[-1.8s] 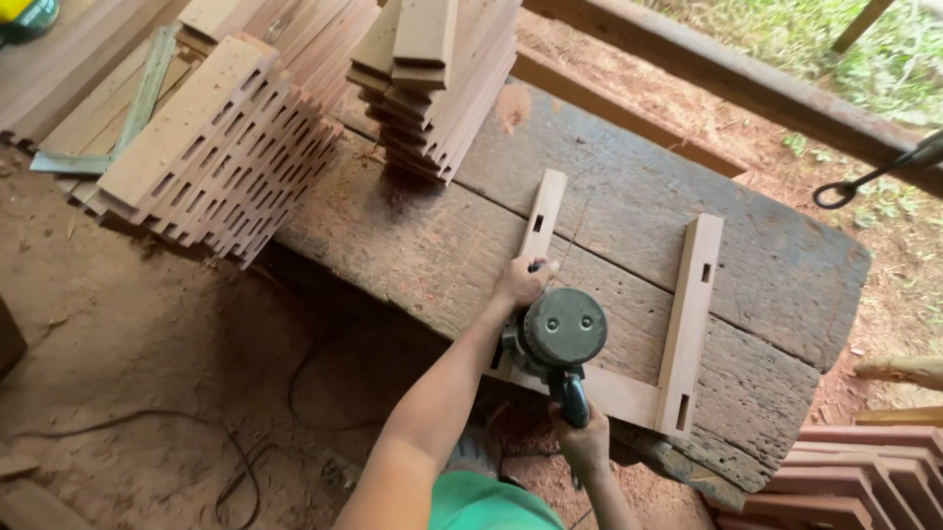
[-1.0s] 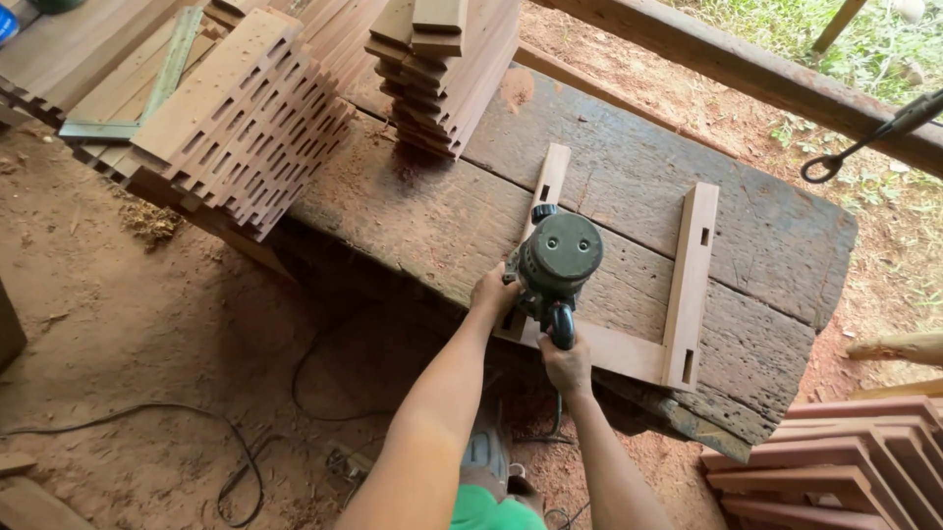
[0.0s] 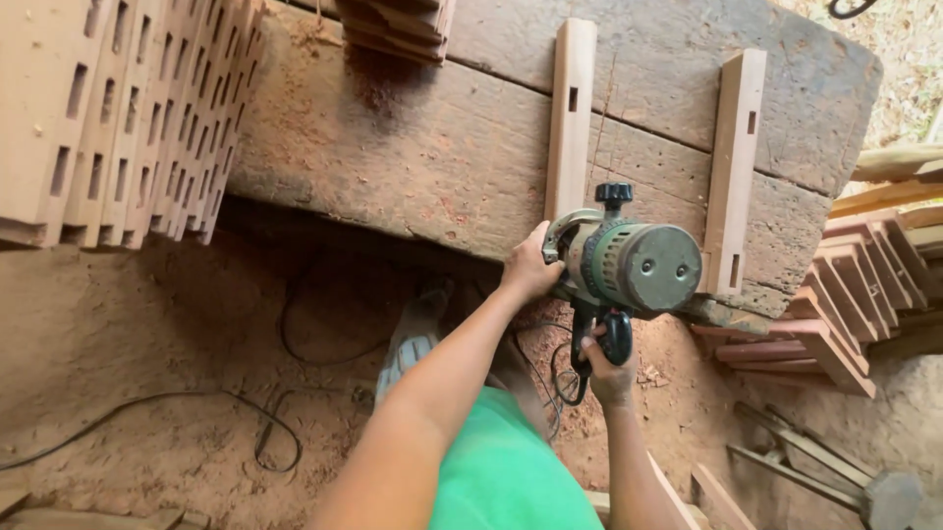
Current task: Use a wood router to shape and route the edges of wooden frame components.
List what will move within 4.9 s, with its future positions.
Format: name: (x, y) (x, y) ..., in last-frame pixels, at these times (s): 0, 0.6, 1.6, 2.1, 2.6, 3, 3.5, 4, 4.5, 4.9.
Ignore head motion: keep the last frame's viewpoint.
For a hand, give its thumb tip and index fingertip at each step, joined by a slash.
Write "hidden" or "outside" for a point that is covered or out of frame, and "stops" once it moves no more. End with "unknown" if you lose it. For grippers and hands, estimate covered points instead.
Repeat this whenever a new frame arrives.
green electric wood router: (622, 269) (620, 278) (616, 281) (615, 255) (614, 253) (610, 259) (606, 257) (608, 258) (593, 241) (587, 222)
U-shaped wooden frame: (648, 253) (650, 257) (638, 246) (621, 237) (547, 163) (550, 167) (542, 152) (537, 150) (530, 155) (607, 299)
left hand: (565, 263)/(549, 223) (555, 264)/(552, 218) (550, 273)/(544, 224) (559, 261)/(539, 219) (549, 253)/(539, 211) (547, 257)/(539, 213) (541, 251)/(534, 207) (538, 256)/(531, 212) (531, 251)/(518, 225) (510, 252)/(511, 240)
right hand: (586, 340)/(595, 334) (577, 345)/(585, 339) (576, 349)/(583, 345) (581, 329)/(586, 323) (575, 329)/(582, 321) (572, 328)/(581, 320) (564, 329)/(571, 322) (565, 330)/(573, 321) (566, 316)/(572, 308) (556, 298)/(563, 291)

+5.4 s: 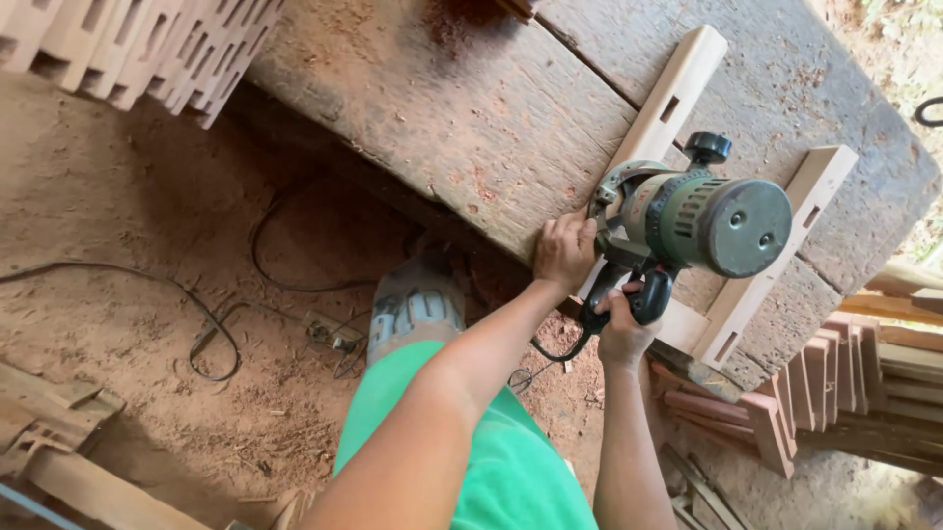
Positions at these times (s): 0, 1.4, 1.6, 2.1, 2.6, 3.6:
green electric wood router: (690, 221) (726, 145) (736, 137) (753, 112) (770, 94) (777, 84)
U-shaped wooden frame: (675, 321) (617, 329) (617, 329) (618, 332) (622, 333) (620, 322)
left hand: (595, 227)/(587, 215) (586, 257)/(580, 235) (584, 261)/(578, 240) (582, 261)/(578, 241) (581, 263)/(577, 243) (581, 251)/(578, 231)
right hand: (614, 293)/(625, 289) (658, 226)/(670, 220) (664, 217)/(676, 211) (680, 194)/(694, 188) (694, 180)/(711, 170) (691, 173)/(707, 160)

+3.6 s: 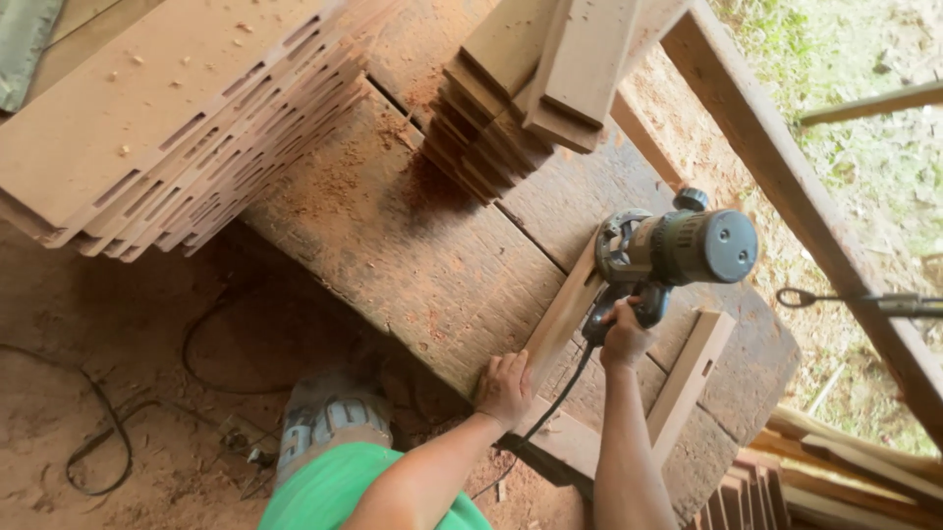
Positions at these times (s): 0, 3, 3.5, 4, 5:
green electric wood router: (672, 250) (573, 518) (612, 435) (628, 415) (618, 426)
U-shaped wooden frame: (566, 439) (745, 336) (750, 328) (744, 326) (733, 303)
left hand: (530, 370)/(528, 351) (543, 417)/(557, 393) (572, 413)/(582, 373) (584, 387)/(590, 350) (566, 392)/(577, 355)
right hand: (617, 309)/(628, 300) outside (559, 490)/(569, 482) (576, 465)/(582, 461) (560, 478)/(569, 475)

